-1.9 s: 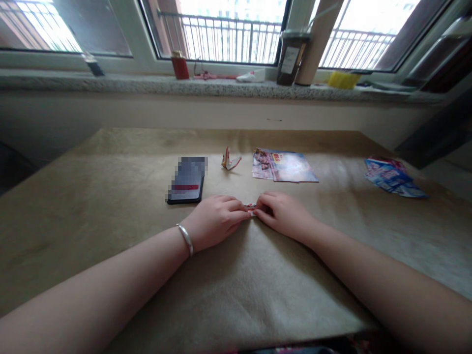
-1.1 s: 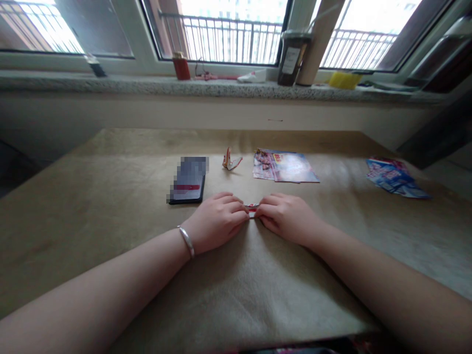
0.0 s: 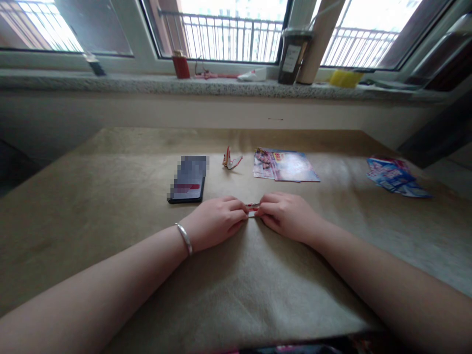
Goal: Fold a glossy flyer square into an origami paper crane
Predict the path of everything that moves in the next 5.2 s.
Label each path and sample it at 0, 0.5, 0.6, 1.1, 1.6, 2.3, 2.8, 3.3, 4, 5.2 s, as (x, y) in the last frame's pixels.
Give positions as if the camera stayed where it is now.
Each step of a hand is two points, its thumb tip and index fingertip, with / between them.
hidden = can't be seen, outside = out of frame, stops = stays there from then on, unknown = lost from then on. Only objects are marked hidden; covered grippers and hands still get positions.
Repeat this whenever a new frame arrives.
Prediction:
left hand: (246, 221)/(246, 222) (245, 220)/(245, 220) (245, 221)/(245, 220) (244, 220)/(243, 221) (242, 220)/(245, 219) (243, 219)/(246, 221) (245, 217)/(250, 216) (243, 216)/(251, 213) (243, 217)/(249, 215) (239, 213)/(247, 209)
right hand: (263, 214)/(260, 216) (266, 215)/(264, 217) (264, 215)/(263, 217) (265, 217)/(265, 220) (269, 219)/(267, 223) (265, 218)/(263, 216) (258, 214)/(258, 213) (257, 211)/(258, 211) (259, 207)/(256, 208) (257, 204)/(255, 205)

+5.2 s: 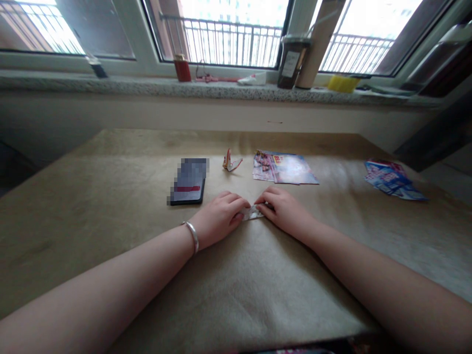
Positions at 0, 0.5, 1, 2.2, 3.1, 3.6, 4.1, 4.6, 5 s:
left hand: (241, 215)/(248, 211) (244, 215)/(247, 212) (246, 218)/(245, 214) (245, 217)/(241, 216) (244, 217)/(241, 220) stops
right hand: (258, 207)/(256, 207) (257, 215)/(256, 211) (253, 218)/(255, 213) (257, 216)/(260, 216) (265, 210)/(265, 210) (265, 212)/(260, 214) stops

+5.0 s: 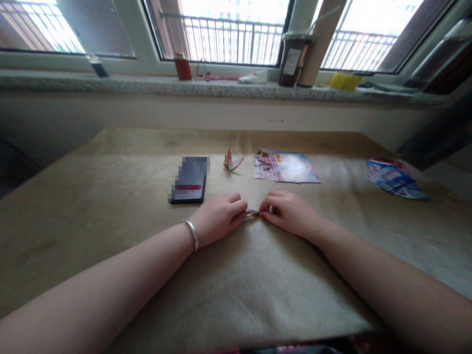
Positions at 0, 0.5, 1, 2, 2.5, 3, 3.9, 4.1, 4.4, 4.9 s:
left hand: (244, 214)/(240, 219) (246, 214)/(240, 218) (240, 207)/(242, 206) (248, 214)/(255, 213) (248, 215)/(252, 216) (248, 220)/(254, 217) (250, 218)/(251, 218) (250, 222)/(250, 222) (248, 222)/(251, 220) (248, 221)/(261, 213)

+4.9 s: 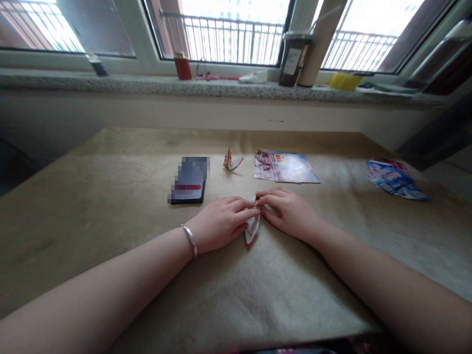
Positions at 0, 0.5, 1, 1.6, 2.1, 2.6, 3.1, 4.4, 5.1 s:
partly folded red and white flyer paper: (253, 221) (255, 224) (254, 219) (255, 218) (255, 211) (255, 210) (255, 212) (257, 214) (256, 209)
left hand: (248, 222)/(261, 214) (249, 225)/(260, 218) (250, 225)/(258, 221) (251, 225)/(258, 221) (241, 217)/(255, 217) (246, 218)/(254, 214) (246, 218)/(252, 213) (242, 219)/(244, 216) (254, 209)/(252, 210)
right hand: (264, 209)/(257, 208) (263, 203)/(255, 199) (265, 205)/(262, 206) (265, 206)/(264, 207) (267, 209)/(267, 211) (266, 209)/(262, 208) (264, 213)/(258, 211) (259, 223)/(251, 214) (257, 209)/(258, 208)

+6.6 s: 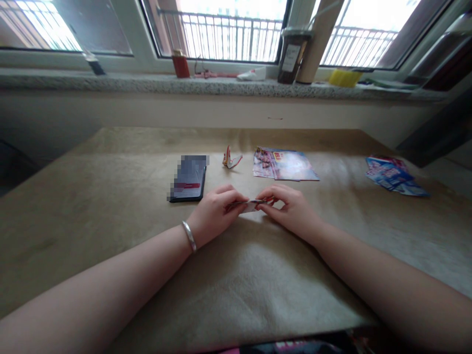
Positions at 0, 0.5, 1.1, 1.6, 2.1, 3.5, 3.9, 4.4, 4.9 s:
partly folded red and white flyer paper: (252, 206) (255, 205) (263, 217) (262, 229) (262, 229) (253, 224) (252, 223) stops
left hand: (246, 205)/(247, 205) (238, 209)/(249, 207) (250, 233)/(262, 227) (254, 233)/(265, 232) (256, 234)/(260, 231) (250, 220)/(246, 220) (249, 223)/(247, 222) (245, 224)/(251, 220) (248, 224)/(247, 225)
right hand: (260, 207)/(256, 204) (265, 206)/(262, 206) (274, 213)/(271, 213) (272, 212)/(267, 210) (267, 215)/(264, 209) (258, 219)/(256, 222) (259, 222)/(258, 223) (260, 225)/(258, 223) (260, 227)/(258, 227)

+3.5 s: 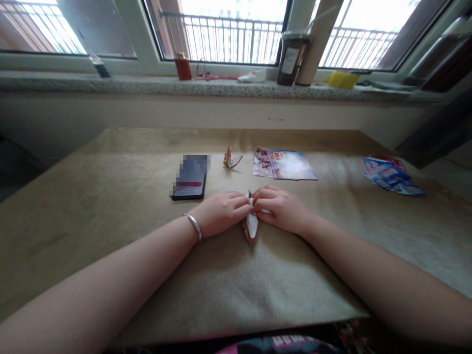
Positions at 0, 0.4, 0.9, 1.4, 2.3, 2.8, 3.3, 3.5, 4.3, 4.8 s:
left hand: (248, 213)/(245, 214) (248, 216)/(246, 216) (243, 217)/(250, 215) (247, 217)/(246, 219) (248, 210)/(245, 211) (246, 206)/(245, 210) (244, 205)/(244, 207) (242, 205)/(240, 207) (242, 211)/(241, 212) (243, 207)/(241, 210)
right hand: (255, 213)/(254, 216) (257, 215)/(256, 217) (257, 218)/(256, 217) (257, 219)/(256, 220) (258, 212)/(258, 213) (258, 207)/(257, 210) (252, 202)/(255, 206) (252, 203)/(256, 206) (254, 210)/(252, 212) (254, 207)/(256, 211)

